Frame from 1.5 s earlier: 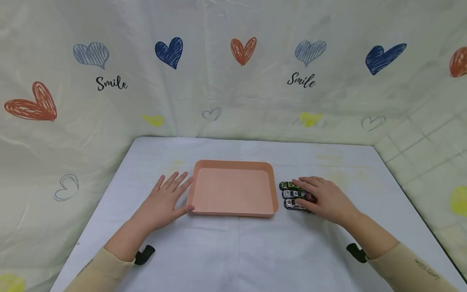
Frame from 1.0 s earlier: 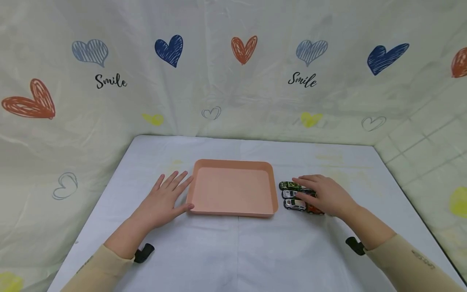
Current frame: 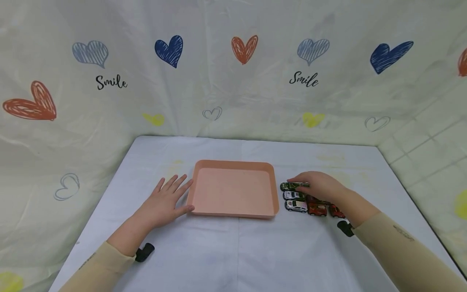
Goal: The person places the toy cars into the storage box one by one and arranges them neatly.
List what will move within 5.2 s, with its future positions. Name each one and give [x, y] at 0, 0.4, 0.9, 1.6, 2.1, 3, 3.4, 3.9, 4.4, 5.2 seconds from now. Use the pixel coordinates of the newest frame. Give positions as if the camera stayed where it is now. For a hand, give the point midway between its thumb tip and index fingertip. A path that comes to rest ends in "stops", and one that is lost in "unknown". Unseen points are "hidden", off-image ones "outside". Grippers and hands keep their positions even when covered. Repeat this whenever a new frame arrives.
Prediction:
green camouflage toy car: [290, 187] [291, 186] [292, 186] [294, 181] [291, 177] [250, 180] [233, 184] [222, 190] [219, 195] [213, 198]
right hand: [299, 187] [298, 188] [298, 187] [299, 181] [296, 178] [256, 181] [238, 184] [226, 190] [222, 195] [216, 199]

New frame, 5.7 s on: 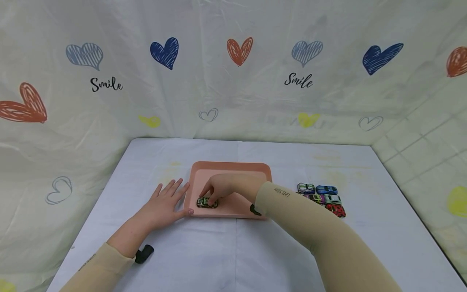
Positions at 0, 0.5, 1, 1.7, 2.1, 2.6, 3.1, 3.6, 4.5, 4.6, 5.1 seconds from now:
right hand: [210, 202] [210, 200] [216, 191] [235, 177] [256, 176] [285, 184] [295, 192] [295, 195] [295, 196] [294, 196] [295, 189]

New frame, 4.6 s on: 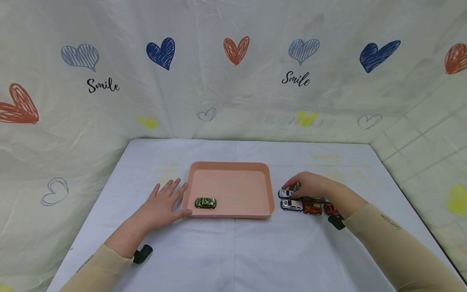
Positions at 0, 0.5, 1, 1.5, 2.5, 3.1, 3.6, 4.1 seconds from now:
white and dark green toy car: [288, 194] [288, 188] [284, 184] [269, 181] [223, 178] [212, 184] stops
right hand: [293, 195] [294, 188] [289, 184] [274, 180] [226, 178] [214, 183] [212, 186] [212, 188]

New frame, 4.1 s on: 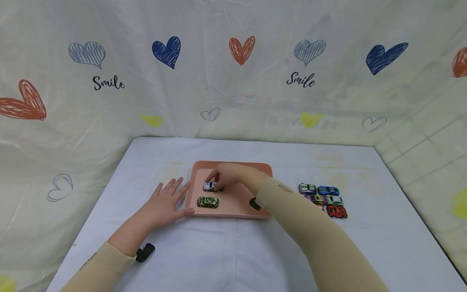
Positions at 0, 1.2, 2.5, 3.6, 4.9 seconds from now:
right hand: [215, 187] [215, 183] [263, 176] [298, 205] [297, 208]

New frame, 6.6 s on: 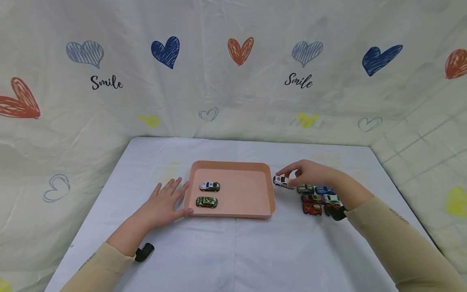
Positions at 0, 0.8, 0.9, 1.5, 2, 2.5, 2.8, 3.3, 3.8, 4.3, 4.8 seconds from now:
white toy car with black windows: [283, 182] [259, 170] [254, 168] [230, 166] [222, 174] [220, 177] [219, 177] [216, 177] [213, 175] stops
right hand: [287, 182] [262, 170] [257, 168] [233, 166] [224, 174] [222, 176] [223, 176] [219, 176] [216, 174] stops

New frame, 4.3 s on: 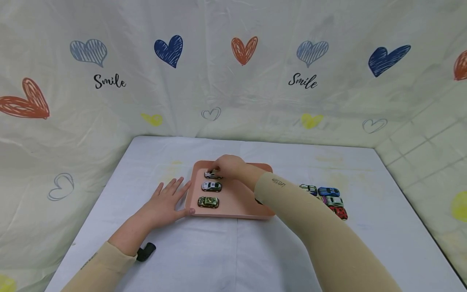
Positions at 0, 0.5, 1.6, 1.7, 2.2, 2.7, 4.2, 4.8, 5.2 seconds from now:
white toy car with green stripes: [309, 189] [309, 189] [309, 189] [309, 189] [309, 189] [309, 189] [308, 186] [304, 181] [299, 178]
right hand: [217, 173] [218, 171] [240, 166] [247, 167] [289, 173] [312, 182] [312, 186] [307, 182] [302, 180]

